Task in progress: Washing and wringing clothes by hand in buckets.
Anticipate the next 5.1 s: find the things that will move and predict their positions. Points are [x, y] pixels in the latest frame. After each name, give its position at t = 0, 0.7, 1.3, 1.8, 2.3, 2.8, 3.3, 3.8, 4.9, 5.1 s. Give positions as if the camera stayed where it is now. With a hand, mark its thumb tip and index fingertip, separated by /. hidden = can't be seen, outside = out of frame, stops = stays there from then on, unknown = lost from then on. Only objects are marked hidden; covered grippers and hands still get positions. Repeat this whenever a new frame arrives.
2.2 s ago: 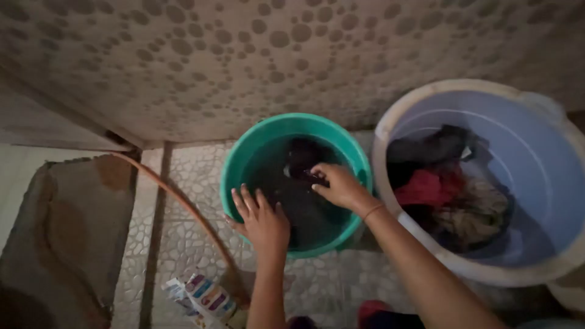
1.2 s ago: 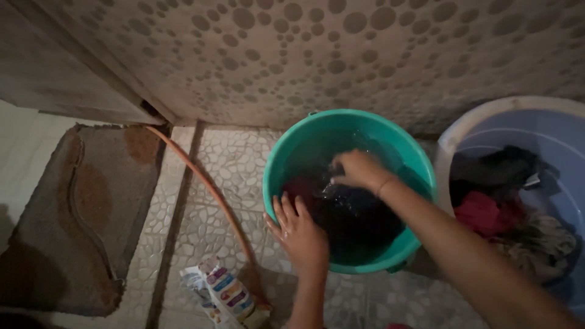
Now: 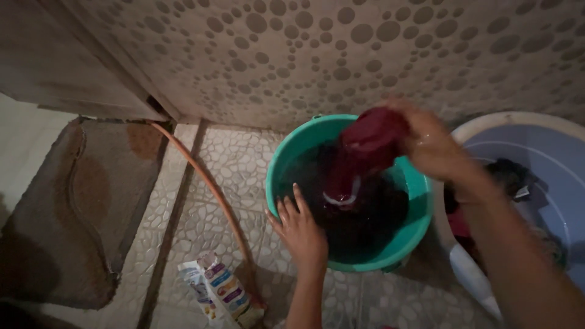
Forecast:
maroon garment with grey stripes: [364, 154] [350, 173] [349, 167] [348, 171] [350, 166] [330, 175] [365, 148] [356, 162] [335, 186] [339, 188]
left hand: [305, 216]/[292, 185] [306, 217]/[295, 191] [306, 214]/[294, 190] [306, 216]/[292, 191] [305, 217]/[294, 192] [304, 217]/[290, 189] [309, 218]/[293, 188] [311, 214]/[303, 208] stops
right hand: [384, 132]/[374, 124] [369, 169]/[356, 142] [308, 220]/[301, 207] [369, 200]/[369, 199] [305, 201]/[299, 189] [324, 185]/[328, 172] [387, 114]/[389, 118] [380, 104]/[378, 103] [324, 224]/[315, 215] [317, 223]/[309, 210]

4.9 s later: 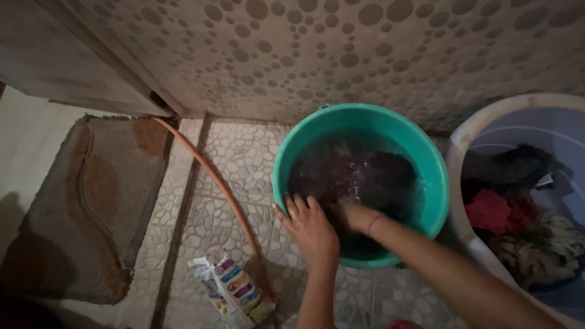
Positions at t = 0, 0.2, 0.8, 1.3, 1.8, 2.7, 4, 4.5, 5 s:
maroon garment with grey stripes: [343, 178] [347, 180] [335, 175] [341, 181] [356, 165] [356, 182] [373, 189] [372, 191] [375, 180]
left hand: [316, 211]/[308, 201] [317, 213]/[308, 201] [316, 212]/[308, 198] [317, 215]/[316, 208] [338, 192]/[317, 201] [346, 185]/[312, 164] [299, 200]/[307, 184] [341, 220]/[317, 195] [331, 188]/[323, 189]
right hand: [332, 217]/[323, 208] [325, 216]/[316, 203] [353, 160]/[356, 161] [361, 195]/[357, 165] [391, 143]/[390, 126] [387, 171]/[394, 148] [462, 160]/[442, 155] [426, 184]/[418, 168] [433, 173]/[440, 161]

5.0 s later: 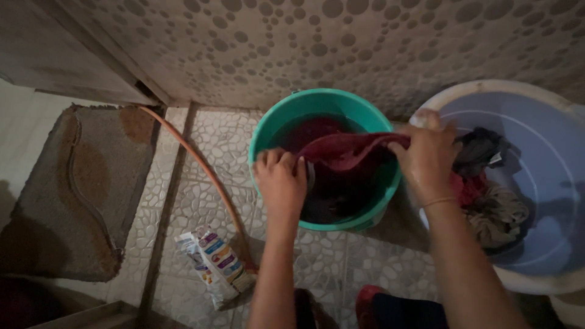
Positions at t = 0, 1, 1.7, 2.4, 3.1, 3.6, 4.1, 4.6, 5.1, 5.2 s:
maroon garment with grey stripes: [340, 151] [327, 165] [329, 166] [334, 160] [327, 159] [336, 166] [329, 154] [322, 153] [330, 146] [330, 146]
left hand: [301, 158]/[293, 159] [298, 153]/[298, 155] [309, 163]/[310, 138] [332, 156]/[326, 151] [335, 184]/[317, 135] [335, 172]/[324, 153] [348, 182]/[313, 131] [337, 164]/[308, 135] [347, 154]/[316, 128] [344, 155]/[314, 127]
right hand: [391, 145]/[397, 134] [343, 179]/[350, 152] [351, 161]/[342, 140] [348, 160]/[349, 146] [361, 167]/[338, 161] [359, 183]/[347, 151] [338, 170]/[346, 140] [348, 168]/[343, 141] [332, 206]/[334, 148] [327, 193]/[336, 147]

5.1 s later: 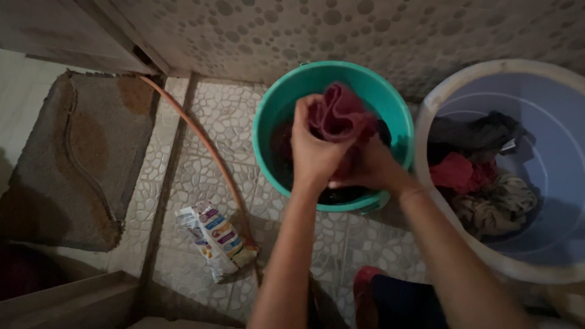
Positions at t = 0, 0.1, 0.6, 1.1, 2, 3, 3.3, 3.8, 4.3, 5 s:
maroon garment with grey stripes: [340, 121] [339, 120] [357, 95] [371, 89] [355, 111] [358, 130] [350, 130] [367, 126] [363, 114] [337, 150]
left hand: [359, 129]/[327, 99] [356, 130]/[324, 99] [336, 139]/[305, 86] [354, 168]/[289, 88] [330, 125]/[311, 110] [345, 158]/[333, 115] [338, 134]/[330, 106] [353, 158]/[339, 107] [326, 116]/[318, 79] [314, 167]/[300, 138]
right hand: [337, 185]/[344, 124] [332, 171]/[345, 124] [356, 123]/[355, 103] [413, 68]/[378, 61] [436, 88]/[387, 87] [357, 136]/[362, 100] [367, 158]/[368, 95] [381, 131]/[382, 94] [376, 139]/[380, 83] [352, 154]/[347, 108]

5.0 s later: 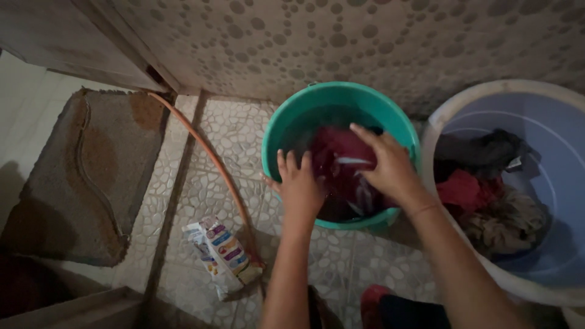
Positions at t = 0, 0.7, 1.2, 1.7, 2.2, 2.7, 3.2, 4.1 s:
maroon garment with grey stripes: [346, 164] [359, 169] [357, 162] [344, 158] [344, 160] [346, 163] [357, 163] [330, 150]
left hand: [323, 180]/[309, 152] [310, 185]/[302, 162] [309, 184]/[293, 154] [324, 184]/[306, 166] [308, 183]/[301, 163] [308, 186]/[294, 156] [307, 185]/[294, 156] [311, 186]/[299, 155]
right hand: [359, 168]/[355, 124] [315, 179]/[306, 169] [304, 168]/[296, 157] [368, 178]/[342, 142] [321, 171]/[317, 164] [336, 171]/[328, 164] [312, 180]/[309, 171] [341, 152]/[331, 126]

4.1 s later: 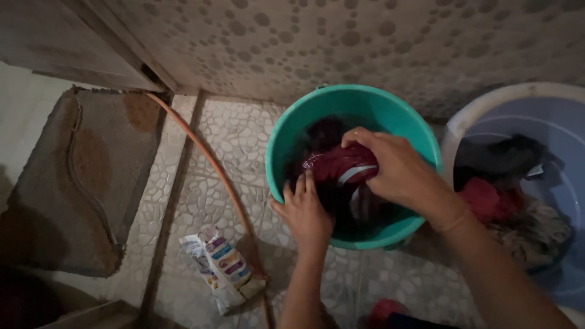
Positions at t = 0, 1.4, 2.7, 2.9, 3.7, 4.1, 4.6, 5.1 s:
maroon garment with grey stripes: [346, 167] [357, 177] [359, 173] [366, 177] [348, 175] [357, 173] [348, 176] [330, 178]
left hand: [320, 200]/[306, 167] [318, 200]/[301, 172] [322, 200]/[301, 179] [312, 197]/[303, 182] [314, 197]/[296, 165] [314, 204]/[298, 167] [316, 198]/[297, 166] [313, 203]/[292, 165]
right hand: [357, 169]/[346, 141] [326, 178]/[321, 169] [356, 212]/[326, 191] [327, 209]/[320, 207] [356, 195]/[323, 170] [368, 190]/[345, 169] [323, 186]/[311, 175] [342, 180]/[328, 164]

